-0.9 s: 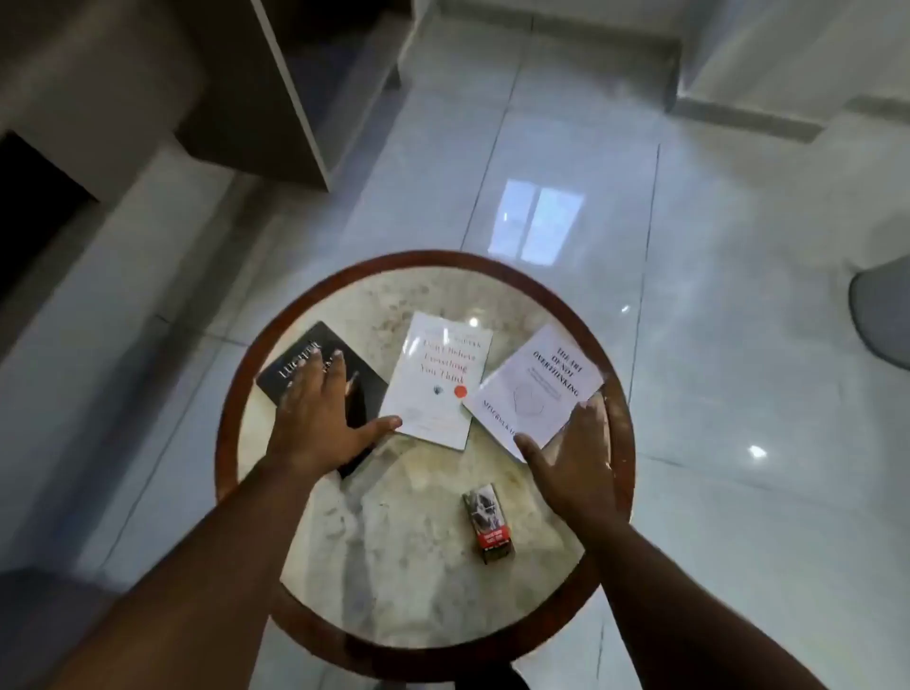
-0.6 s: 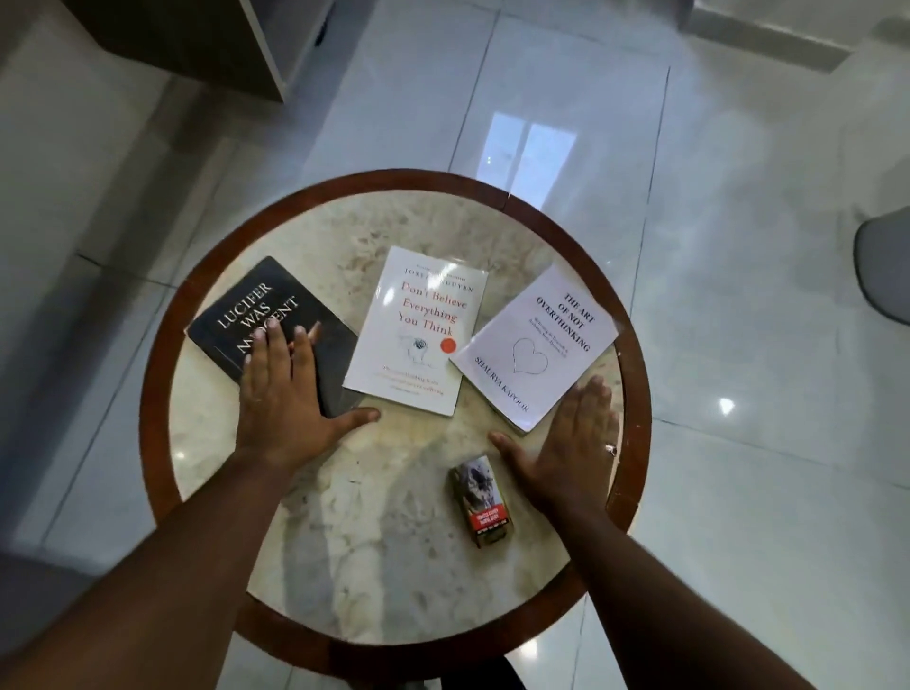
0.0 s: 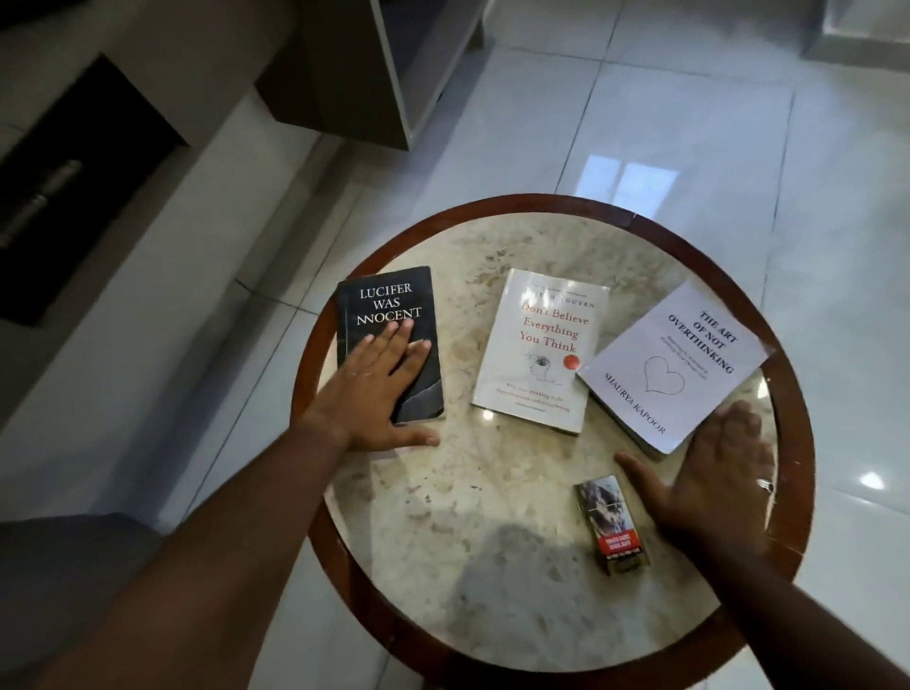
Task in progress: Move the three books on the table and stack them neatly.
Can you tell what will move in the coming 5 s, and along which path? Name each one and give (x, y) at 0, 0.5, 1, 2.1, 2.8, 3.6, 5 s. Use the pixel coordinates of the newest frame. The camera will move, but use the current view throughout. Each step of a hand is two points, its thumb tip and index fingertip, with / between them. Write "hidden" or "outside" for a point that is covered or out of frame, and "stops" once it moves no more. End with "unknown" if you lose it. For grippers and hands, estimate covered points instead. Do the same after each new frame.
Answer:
white book 'Don't Believe Everything You Think': (542, 350) (542, 350) (545, 351) (518, 336) (518, 336) (518, 336) (406, 306)
lavender book 'The Art of Not Overthinking': (674, 366) (674, 366) (674, 366) (685, 361) (398, 341) (386, 343) hidden
left hand: (438, 433)/(423, 335) (460, 433)/(464, 331) (577, 383)/(532, 297) (689, 343)/(676, 277) (389, 305)/(352, 278) (447, 342)/(378, 293) (457, 313)/(395, 249)

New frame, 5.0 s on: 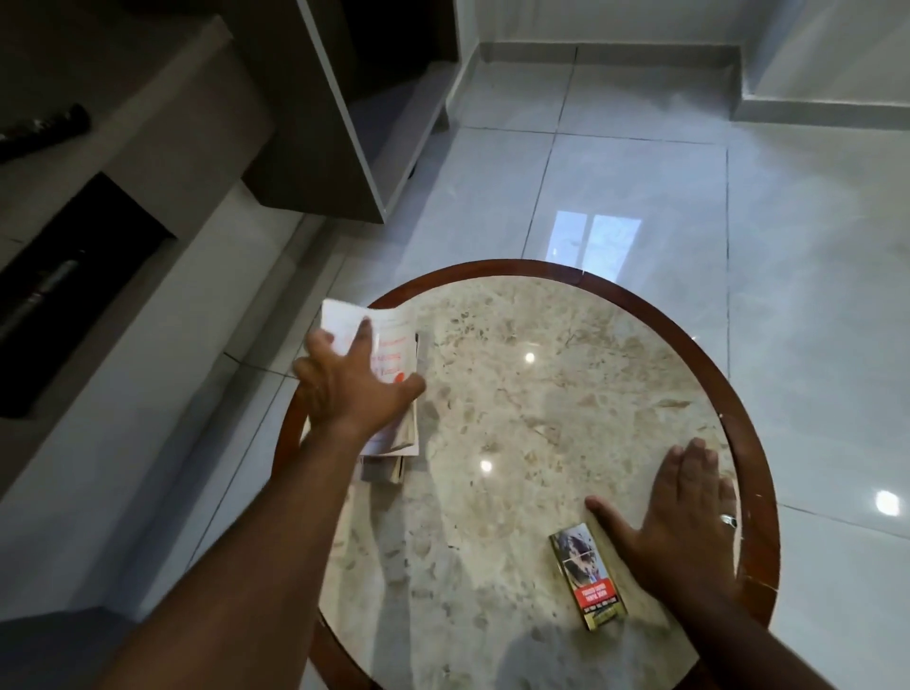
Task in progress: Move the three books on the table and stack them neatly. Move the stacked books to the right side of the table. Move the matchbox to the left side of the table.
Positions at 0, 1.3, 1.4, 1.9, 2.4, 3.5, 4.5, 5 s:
black book 'Lucifer Was Innocent': hidden hidden hidden (459, 258) (510, 257) (607, 326) (566, 397) (566, 397)
white book 'Don't Believe Everything You Think': (375, 373) (387, 412) (392, 412) (462, 330) (501, 336) (631, 406) stops
small matchbox with red label: (587, 576) (587, 576) (587, 576) (587, 576) (587, 576) (587, 576) (456, 484) (382, 443)
left hand: (422, 376)/(362, 321) (370, 382)/(347, 409) (369, 378)/(341, 411) (441, 301)/(413, 295) (474, 305)/(454, 307) (604, 393)/(584, 414) (458, 540)/(438, 446) (376, 490)/(373, 400)
right hand: (595, 497)/(683, 447) (417, 397)/(438, 409) (413, 383)/(430, 406) (500, 306)/(506, 307) (534, 338)/(539, 330) (662, 366)/(673, 386) (567, 572)/(598, 515) (534, 568)/(572, 503)

